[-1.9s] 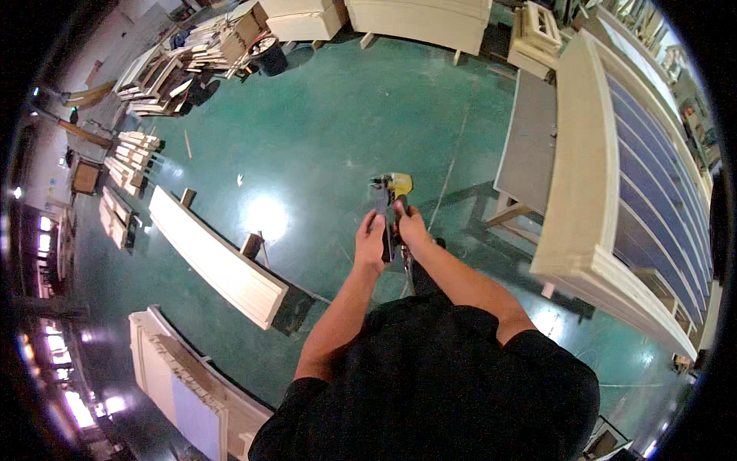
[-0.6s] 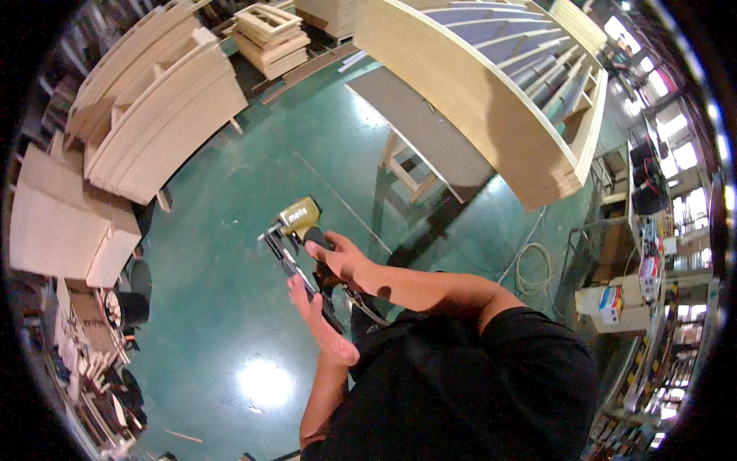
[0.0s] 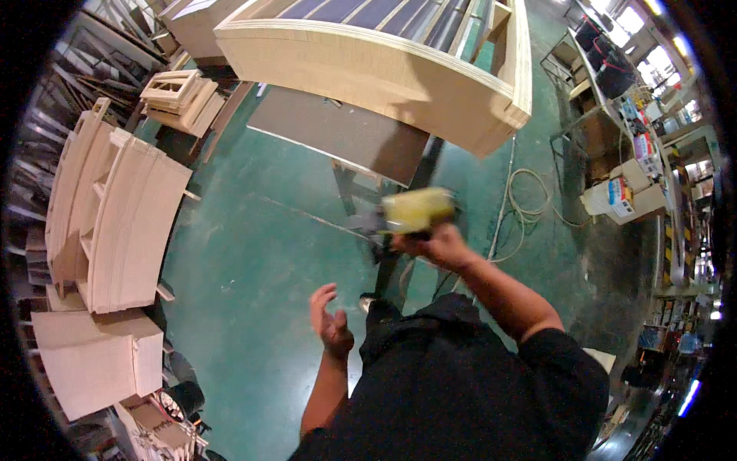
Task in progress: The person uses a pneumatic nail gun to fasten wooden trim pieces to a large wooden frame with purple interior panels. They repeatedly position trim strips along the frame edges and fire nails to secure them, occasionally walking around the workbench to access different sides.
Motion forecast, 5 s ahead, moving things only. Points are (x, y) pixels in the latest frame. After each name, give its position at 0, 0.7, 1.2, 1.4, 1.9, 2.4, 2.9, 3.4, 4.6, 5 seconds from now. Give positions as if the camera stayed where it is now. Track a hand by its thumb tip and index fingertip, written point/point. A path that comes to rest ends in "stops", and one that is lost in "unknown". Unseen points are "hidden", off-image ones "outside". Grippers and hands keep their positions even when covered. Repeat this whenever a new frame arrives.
yellow and black pneumatic nail gun: (409, 219) (523, 251) (518, 206) (516, 196) (529, 159) (541, 55) (539, 44) (532, 50) (514, 199) (499, 222)
left hand: (343, 309)/(334, 292) (502, 124)/(518, 91) (506, 129)/(521, 109) (514, 132)/(524, 107) (508, 130)/(522, 107) (507, 132)/(532, 105) (514, 125)/(533, 107) (519, 124)/(532, 111) (501, 128)/(516, 94) (501, 122)/(515, 93)
right hand: (397, 245)/(399, 222) (521, 259)/(524, 255) (513, 210)/(514, 205) (510, 201)/(512, 196) (522, 152)/(522, 151) (533, 42)/(543, 56) (526, 34)/(541, 46) (526, 40)/(535, 48) (507, 196)/(510, 190) (492, 221)/(500, 215)

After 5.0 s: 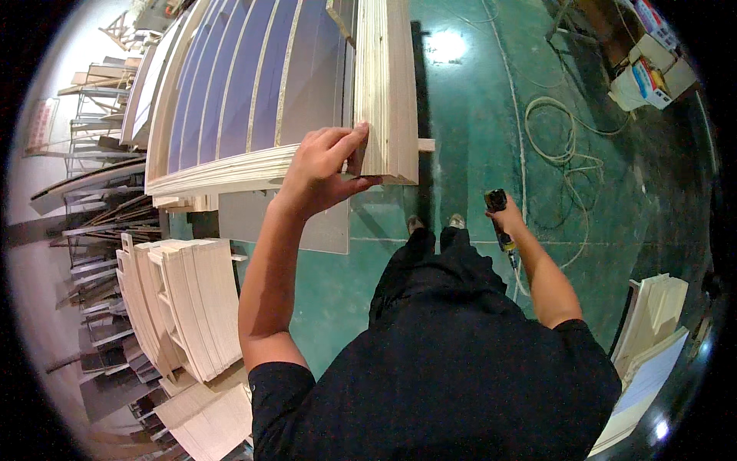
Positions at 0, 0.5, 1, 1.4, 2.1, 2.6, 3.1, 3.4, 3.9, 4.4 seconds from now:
yellow and black pneumatic nail gun: (496, 207) (491, 199) (492, 206) (489, 210) (485, 209) (486, 210) (490, 209) (490, 214) (494, 242) (479, 255)
left hand: (373, 181)/(370, 125) (375, 179)/(369, 123) (374, 178)/(369, 122) (376, 175)/(368, 120) (389, 176)/(396, 129) (382, 175)/(396, 132) (380, 175)/(396, 133) (344, 178)/(349, 118) (360, 170)/(361, 121) (371, 168)/(372, 117)
right hand: (486, 211)/(497, 197) (478, 204)/(488, 189) (478, 209)/(491, 196) (477, 215)/(489, 201) (474, 215)/(487, 203) (475, 216)/(488, 202) (477, 215)/(490, 202) (479, 218)/(491, 206) (479, 242)/(495, 233) (463, 253)/(480, 245)

